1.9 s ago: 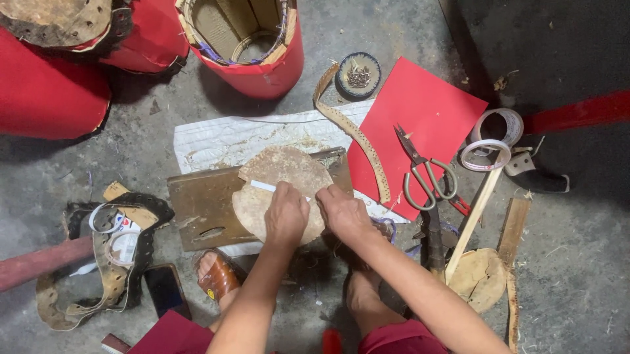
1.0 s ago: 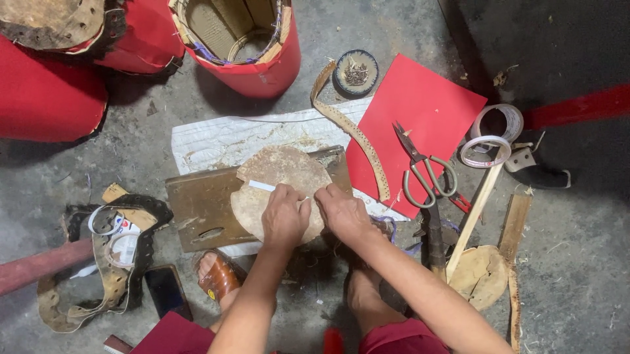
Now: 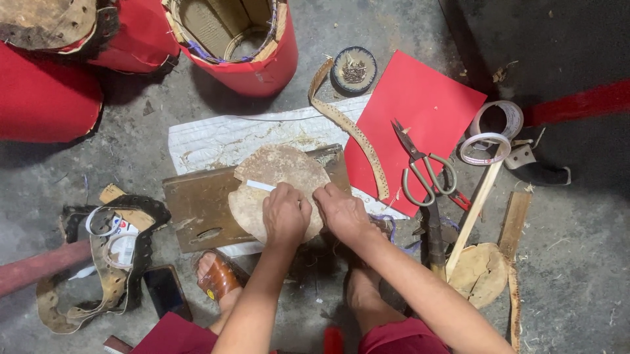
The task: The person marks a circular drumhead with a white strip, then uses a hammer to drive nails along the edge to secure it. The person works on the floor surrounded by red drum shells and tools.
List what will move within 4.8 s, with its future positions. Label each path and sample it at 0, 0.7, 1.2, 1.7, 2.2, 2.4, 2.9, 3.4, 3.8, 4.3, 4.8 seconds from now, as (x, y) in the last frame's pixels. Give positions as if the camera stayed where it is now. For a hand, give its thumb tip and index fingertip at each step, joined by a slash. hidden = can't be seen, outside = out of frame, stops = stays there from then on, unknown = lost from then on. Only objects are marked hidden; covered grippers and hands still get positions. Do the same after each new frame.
right hand: (318, 204)/(321, 204) (318, 202)/(321, 203) (317, 202)/(321, 202) (323, 208)/(309, 199) stops

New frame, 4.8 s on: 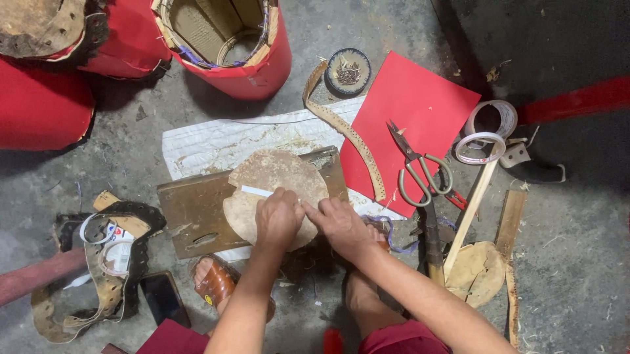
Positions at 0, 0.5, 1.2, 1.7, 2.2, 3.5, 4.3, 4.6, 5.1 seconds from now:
white tape backing strip: (269, 195) (263, 195) (265, 195) (263, 195) (272, 199) hidden hidden (136, 341) (136, 341)
left hand: (303, 202)/(292, 208) (292, 206)/(289, 208) (295, 200)/(293, 209) (290, 199)/(289, 208) (268, 206)/(271, 212) (280, 233)/(275, 196) (280, 242)/(272, 201) (279, 241)/(271, 202) (264, 234)/(259, 196)

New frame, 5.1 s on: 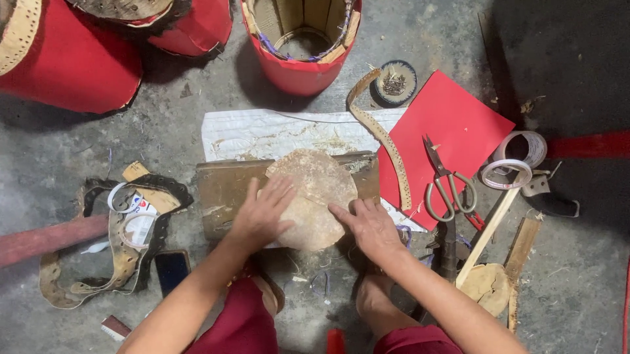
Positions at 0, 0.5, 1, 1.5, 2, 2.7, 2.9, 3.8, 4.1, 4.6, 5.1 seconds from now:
round tan hide drumhead: (308, 200) (296, 198) (290, 214) (290, 197) (293, 197) (298, 201) (297, 200) (291, 184) (294, 188) (294, 199) (299, 202)
left hand: (294, 226)/(296, 188) (255, 212)/(273, 189) (230, 213)/(240, 179) (254, 205)/(232, 177) (293, 223)/(286, 184) (269, 236)/(271, 245) (266, 234)/(267, 243) (253, 211)/(262, 223) (238, 190)/(253, 205) (263, 200)/(261, 204) (268, 208)/(268, 209)
right hand: (350, 220)/(332, 207) (351, 231)/(333, 219) (339, 235)/(328, 233) (362, 197)/(363, 177) (285, 209)/(276, 182) (307, 162)/(308, 153) (311, 163)/(311, 160) (326, 216)/(312, 207) (324, 222)/(312, 213) (312, 180)/(301, 162) (305, 165)/(302, 158)

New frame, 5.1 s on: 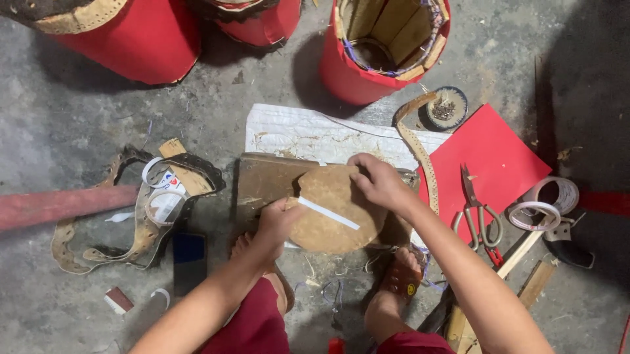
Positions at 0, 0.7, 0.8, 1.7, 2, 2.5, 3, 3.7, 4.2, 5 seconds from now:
round tan hide drumhead: (335, 208) (358, 276) (360, 292) (308, 180) stops
left hand: (303, 209)/(300, 209) (330, 274)/(340, 275) (330, 293)/(339, 289) (274, 193)/(254, 174) (328, 221)/(331, 189) (311, 222)/(307, 182) (294, 214)/(277, 180) (330, 191)/(323, 196) (331, 188)/(324, 194) (333, 186)/(325, 189)
right hand: (351, 174)/(347, 165) (387, 283)/(386, 289) (384, 301)/(383, 302) (366, 215)/(358, 200) (355, 203)/(341, 187) stops

